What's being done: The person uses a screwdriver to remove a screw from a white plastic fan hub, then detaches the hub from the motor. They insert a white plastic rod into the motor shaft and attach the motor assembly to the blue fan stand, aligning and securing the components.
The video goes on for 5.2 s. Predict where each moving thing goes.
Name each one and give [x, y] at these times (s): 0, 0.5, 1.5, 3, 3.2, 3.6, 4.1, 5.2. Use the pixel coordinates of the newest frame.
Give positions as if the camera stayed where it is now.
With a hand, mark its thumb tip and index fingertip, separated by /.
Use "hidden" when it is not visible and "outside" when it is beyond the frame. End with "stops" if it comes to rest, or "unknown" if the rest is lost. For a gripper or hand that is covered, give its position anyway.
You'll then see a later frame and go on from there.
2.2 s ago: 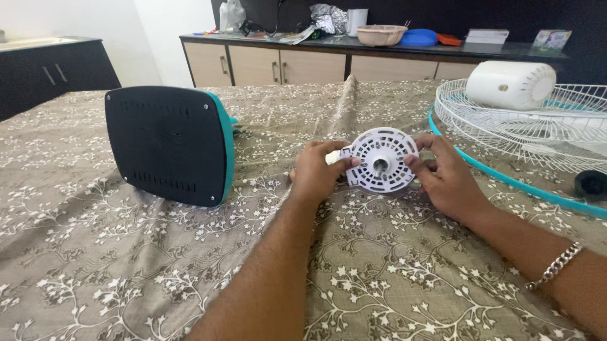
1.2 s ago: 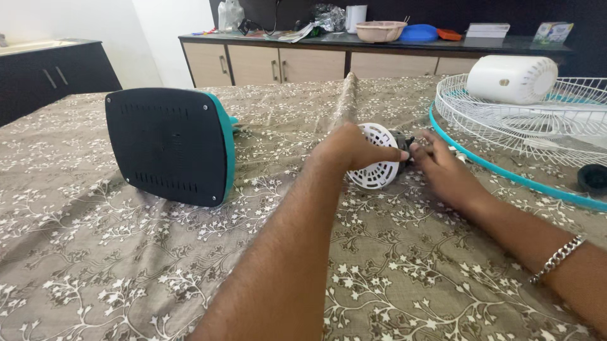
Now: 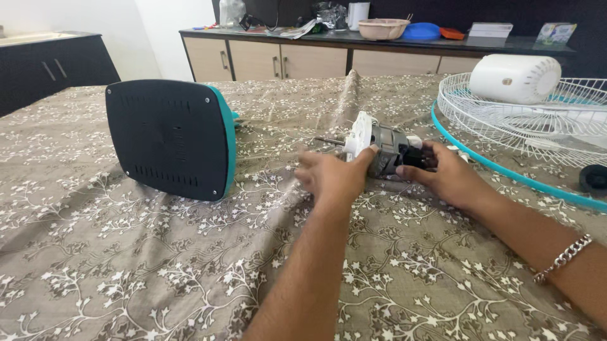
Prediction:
fan motor with white front plate: [383, 150] [385, 154] [388, 146] [385, 133] [383, 135] [379, 141] [376, 144] [371, 142]
left hand: [375, 152]/[302, 157] [375, 131]/[340, 158] [387, 114]/[367, 131] [393, 101]/[370, 118] [388, 101]/[368, 119] [380, 108]/[360, 130] [375, 108]/[359, 129] [361, 109]/[328, 137]
right hand: [400, 173]/[413, 154] [402, 189]/[429, 154] [436, 124]/[449, 103] [493, 78]/[525, 50] [490, 79]/[508, 58] [488, 90]/[509, 40] [502, 81]/[528, 43] [478, 159]/[453, 154]

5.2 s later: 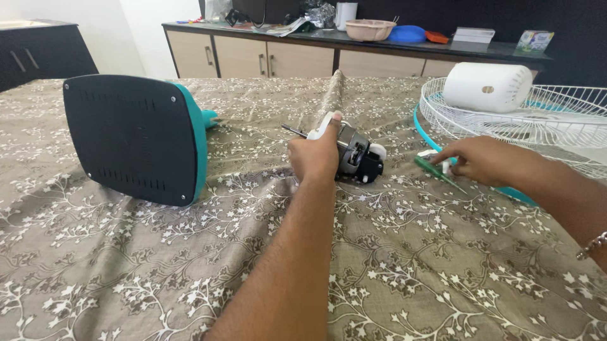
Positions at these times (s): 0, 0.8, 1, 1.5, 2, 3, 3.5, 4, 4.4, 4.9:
fan motor with white front plate: [349, 152] [370, 149] [386, 138] [410, 136] [393, 132] [355, 139] stops
small white plastic rod: [446, 168] [424, 143] [418, 128] [427, 129] [420, 120] [392, 143] [381, 160] [380, 163] [379, 164] [384, 166]
left hand: [339, 118]/[307, 145] [372, 121]/[313, 126] [396, 126]/[341, 112] [418, 120]/[380, 105] [366, 112]/[346, 96] [357, 127]/[350, 145] [357, 130]/[346, 159] [350, 133]/[332, 154] [338, 137]/[342, 146] [339, 138]/[341, 144]
right hand: [455, 171]/[432, 165] [398, 160]/[419, 153] [373, 169]/[408, 115] [370, 152]/[420, 120] [370, 149]/[412, 116] [387, 119]/[376, 128] [393, 155]/[392, 160] [395, 163]/[389, 161] [391, 161]/[378, 158] [403, 144]/[392, 172]

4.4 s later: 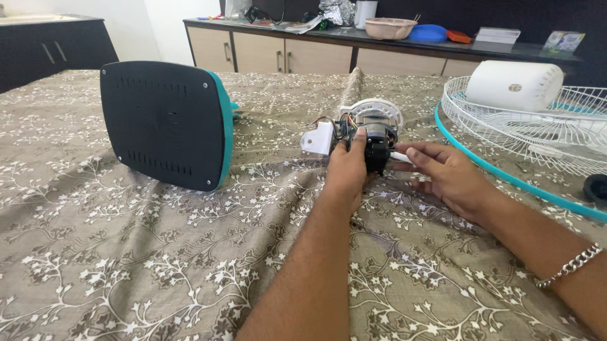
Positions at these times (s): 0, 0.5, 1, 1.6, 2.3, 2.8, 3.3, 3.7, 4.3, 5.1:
right hand: [412, 154]/[398, 151] [425, 138]/[412, 166] [415, 160]/[410, 149] [417, 149]/[408, 163] [412, 164]/[406, 152] [416, 147]/[407, 164] [415, 156]/[404, 149] [414, 156]/[404, 152] [415, 157]/[407, 148] [422, 146]/[408, 151]

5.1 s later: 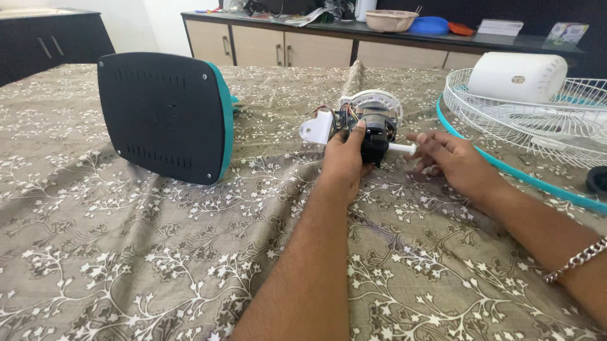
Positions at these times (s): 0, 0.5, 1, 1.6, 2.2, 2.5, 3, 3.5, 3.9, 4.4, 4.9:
right hand: [423, 141]/[409, 145] [413, 155]/[408, 161] [418, 149]/[409, 148] [414, 159]/[406, 149] [414, 160]/[406, 147] [414, 155]/[404, 153] [414, 151]/[408, 160] [413, 159]/[407, 153] [411, 153]/[405, 156] [411, 157]/[406, 156] [410, 155]/[405, 161]

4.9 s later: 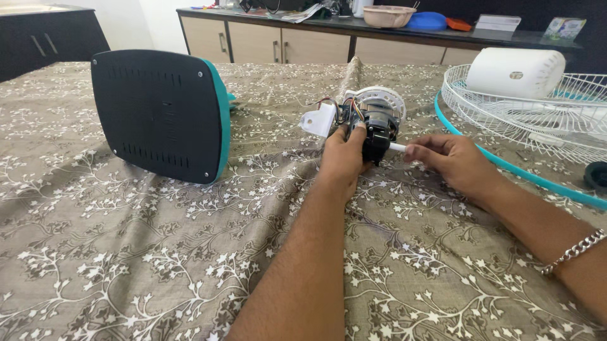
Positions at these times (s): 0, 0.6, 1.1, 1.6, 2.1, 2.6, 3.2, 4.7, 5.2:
fan motor with white front plate: [375, 120] [377, 121] [393, 128] [376, 131] [371, 133] [380, 131] [380, 128] [387, 98] [352, 77]
white plastic motor cover: [516, 73] [516, 73] [516, 73] [516, 73] [516, 73] [516, 73] [516, 73] [501, 64] [451, 45]
small white plastic rod: [398, 148] [402, 147] [417, 172] [412, 158] [414, 148] [426, 135] [425, 133] [440, 94] [394, 47]
left hand: [361, 125]/[354, 125] [362, 125]/[352, 127] [401, 136]/[365, 136] [340, 113]/[331, 128] [340, 124]/[320, 129] [363, 148]/[324, 129] [380, 94]/[346, 113] [373, 72]/[370, 90] [327, 61]/[334, 75]
right hand: [410, 151]/[404, 158] [410, 156]/[409, 149] [403, 160]/[417, 120] [390, 162]/[397, 120] [392, 170]/[405, 127] [429, 149]/[429, 128] [513, 70]/[542, 29] [497, 43]/[504, 25] [493, 19]/[456, 44]

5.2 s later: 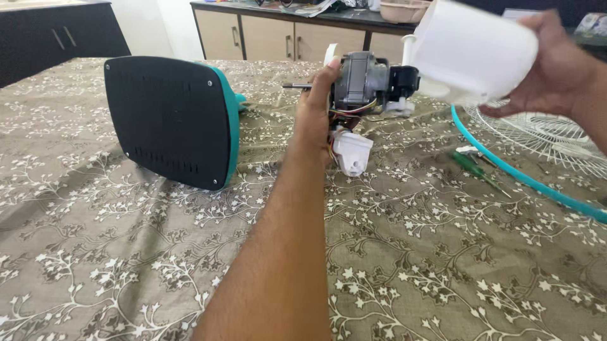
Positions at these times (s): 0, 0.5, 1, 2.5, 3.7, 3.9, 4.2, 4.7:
fan motor with white front plate: [362, 81] [365, 102] [368, 110] [366, 121] [402, 133] [405, 135] [413, 127] [451, 106]
white plastic motor cover: [472, 53] [457, 126] [456, 123] [565, 47] [539, 98] stops
small white plastic rod: [408, 49] [415, 78] [415, 90] [401, 102] [442, 130] [439, 141] hidden hidden
teal fan stand with black base: [172, 121] [172, 121] [172, 121] [172, 121] [172, 121] [172, 121] [172, 121] [182, 106]
left hand: [335, 65]/[343, 77] [340, 79]/[352, 94] [349, 90]/[351, 103] [349, 97]/[344, 118] [402, 121]/[379, 91] [405, 123]/[375, 95] [368, 89]/[342, 99] [212, 109]/[155, 44]
right hand: [519, 18]/[475, 44] [494, 90]/[457, 120] [497, 90]/[459, 115] [559, 55]/[587, 35] [396, 163]/[442, 99] [398, 175]/[426, 105] [406, 164]/[436, 109] [425, 140]/[476, 96]

